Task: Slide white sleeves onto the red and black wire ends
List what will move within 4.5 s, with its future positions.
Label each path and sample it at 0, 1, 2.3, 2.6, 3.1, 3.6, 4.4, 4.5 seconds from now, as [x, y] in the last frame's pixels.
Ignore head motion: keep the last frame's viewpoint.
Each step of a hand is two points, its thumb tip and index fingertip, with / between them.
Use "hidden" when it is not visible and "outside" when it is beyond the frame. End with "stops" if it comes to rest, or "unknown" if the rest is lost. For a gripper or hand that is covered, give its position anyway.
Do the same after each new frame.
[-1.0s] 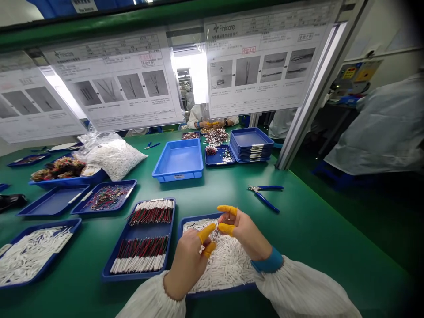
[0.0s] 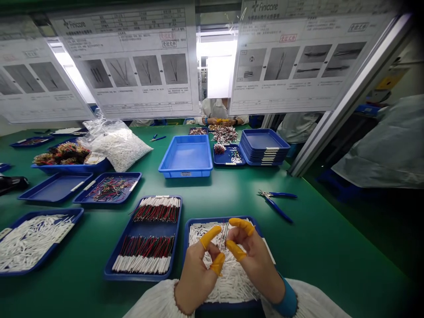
red and black wire assembly: [223, 239] [221, 240] [231, 251] [233, 253] [235, 255] [222, 257] [220, 242] [219, 241]
left hand: [220, 256]/[220, 234] [220, 255]/[219, 238] [230, 265]/[231, 279] [231, 267]/[231, 279] [233, 268]/[232, 282] [227, 262]/[224, 277] [223, 251]/[225, 261] [222, 251]/[225, 261]
right hand: [229, 243]/[229, 227] [229, 255]/[220, 238] [242, 234]/[239, 237] [240, 233]/[238, 235] [238, 237]/[238, 241] [241, 234]/[239, 233] [245, 265]/[242, 271] [244, 270]/[240, 270]

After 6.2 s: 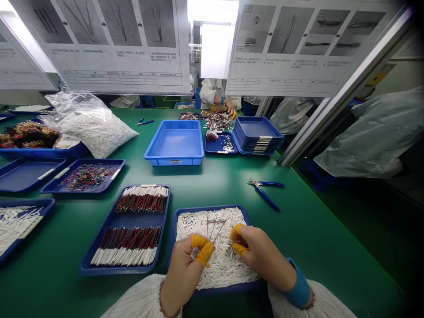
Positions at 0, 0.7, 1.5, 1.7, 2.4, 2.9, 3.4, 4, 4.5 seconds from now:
red and black wire assembly: [212, 235] [217, 242] [215, 242] [217, 244] [217, 242] [218, 244] [218, 250] [212, 241] [220, 250]
small bunch of white sleeves: hidden hidden [221, 239] [222, 238] [233, 228] [233, 232] [234, 241] [239, 226] [245, 222]
left hand: [213, 245]/[214, 255] [219, 255]/[224, 248] [216, 251]/[219, 242] [218, 254]/[224, 248] [213, 251]/[217, 251] [213, 254]/[218, 252] [216, 255]/[221, 255] [213, 250]/[216, 251] [218, 256]/[223, 257]
right hand: [240, 245]/[236, 248] [220, 247]/[220, 245] [222, 243]/[220, 238] [222, 241]/[220, 235] [236, 229]/[235, 223] [234, 232]/[233, 229] [229, 251]/[223, 233] [239, 226]/[237, 218] [246, 221]/[248, 213]

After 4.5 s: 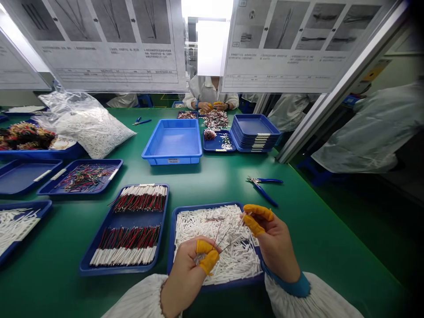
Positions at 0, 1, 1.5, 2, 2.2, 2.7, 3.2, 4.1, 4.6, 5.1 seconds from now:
small bunch of white sleeves: [243, 218] [234, 224] [234, 222] [227, 235] [224, 242] [219, 243] [220, 250] [217, 248] [217, 249] [215, 254]
left hand: [217, 253]/[222, 254] [221, 257]/[225, 261] [221, 260]/[226, 263] [222, 260]/[227, 264] [221, 256]/[225, 259] [221, 253]/[224, 258] [222, 257]/[225, 263] [218, 254]/[222, 260] [213, 260]/[222, 258] [220, 262]/[225, 258]
right hand: [244, 218]/[246, 209] [234, 226]/[235, 219] [239, 219]/[234, 213] [229, 234]/[224, 225] [229, 238]/[223, 225] [223, 243]/[216, 238] [219, 245]/[222, 248] [220, 247]/[221, 249] [219, 243]/[219, 250] [222, 247]/[224, 254]

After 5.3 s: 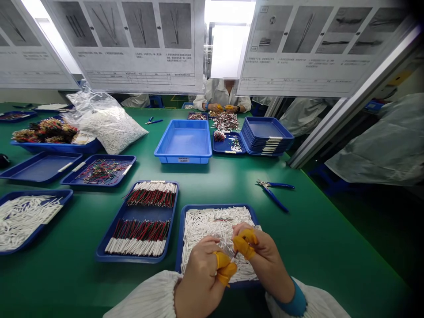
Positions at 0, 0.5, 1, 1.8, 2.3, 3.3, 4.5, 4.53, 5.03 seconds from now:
red and black wire assembly: [235, 254] [225, 254] [129, 264] hidden hidden hidden hidden hidden hidden
left hand: [227, 263]/[233, 273] [216, 265]/[224, 264] [132, 259]/[138, 249] outside outside outside/[275, 317] [236, 276]/[252, 258] [235, 280]/[253, 260] [195, 262]/[209, 248]
right hand: [235, 239]/[239, 251] [235, 239]/[231, 235] [231, 246]/[225, 240] [246, 260]/[231, 243] [250, 302]/[235, 271] [236, 254]/[220, 236] [233, 228]/[222, 219] [232, 228]/[222, 219] [228, 235]/[221, 222]

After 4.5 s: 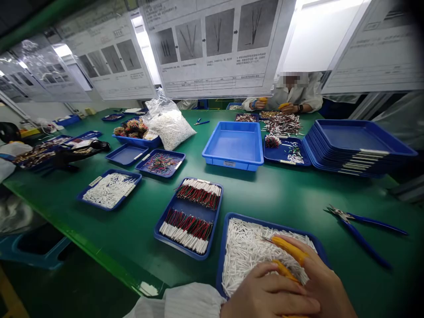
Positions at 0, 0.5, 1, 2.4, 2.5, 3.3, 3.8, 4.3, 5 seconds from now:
red and black wire assembly: [270, 239] [270, 239] [270, 239] [270, 239] [270, 239] [270, 239] [272, 251] [271, 249] [277, 255]
left hand: outside/[330, 317] [249, 282]/[267, 274] [185, 220]/[201, 212] unknown
right hand: [290, 257]/[276, 241] [283, 263]/[275, 244] [279, 264]/[270, 244] unknown

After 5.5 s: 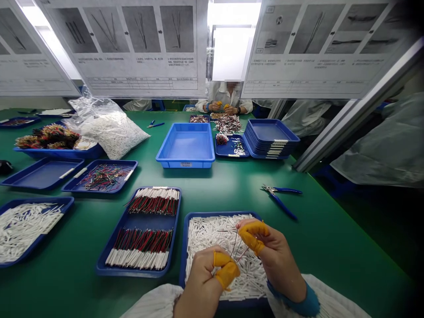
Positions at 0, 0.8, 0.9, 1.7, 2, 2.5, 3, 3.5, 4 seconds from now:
red and black wire assembly: [235, 248] [218, 235] [217, 234] [220, 236] [223, 239] [223, 238] [227, 240] [226, 240] [231, 245]
small bunch of white sleeves: hidden hidden hidden [229, 236] [235, 232] [245, 226] [247, 227] [238, 237] [249, 225]
left hand: [236, 267]/[239, 280] [221, 252]/[222, 267] [218, 249]/[218, 264] [222, 250]/[226, 253] [225, 254]/[232, 251] [223, 252]/[228, 254] [226, 256]/[232, 256] [226, 256]/[232, 259] [228, 263]/[236, 265]
right hand: [243, 235]/[242, 235] [240, 235]/[239, 235] [234, 245]/[237, 248] [231, 240]/[231, 237] [228, 247]/[224, 242] [248, 222]/[248, 214] [254, 219]/[256, 211] [241, 230]/[238, 220] [252, 219]/[251, 211]

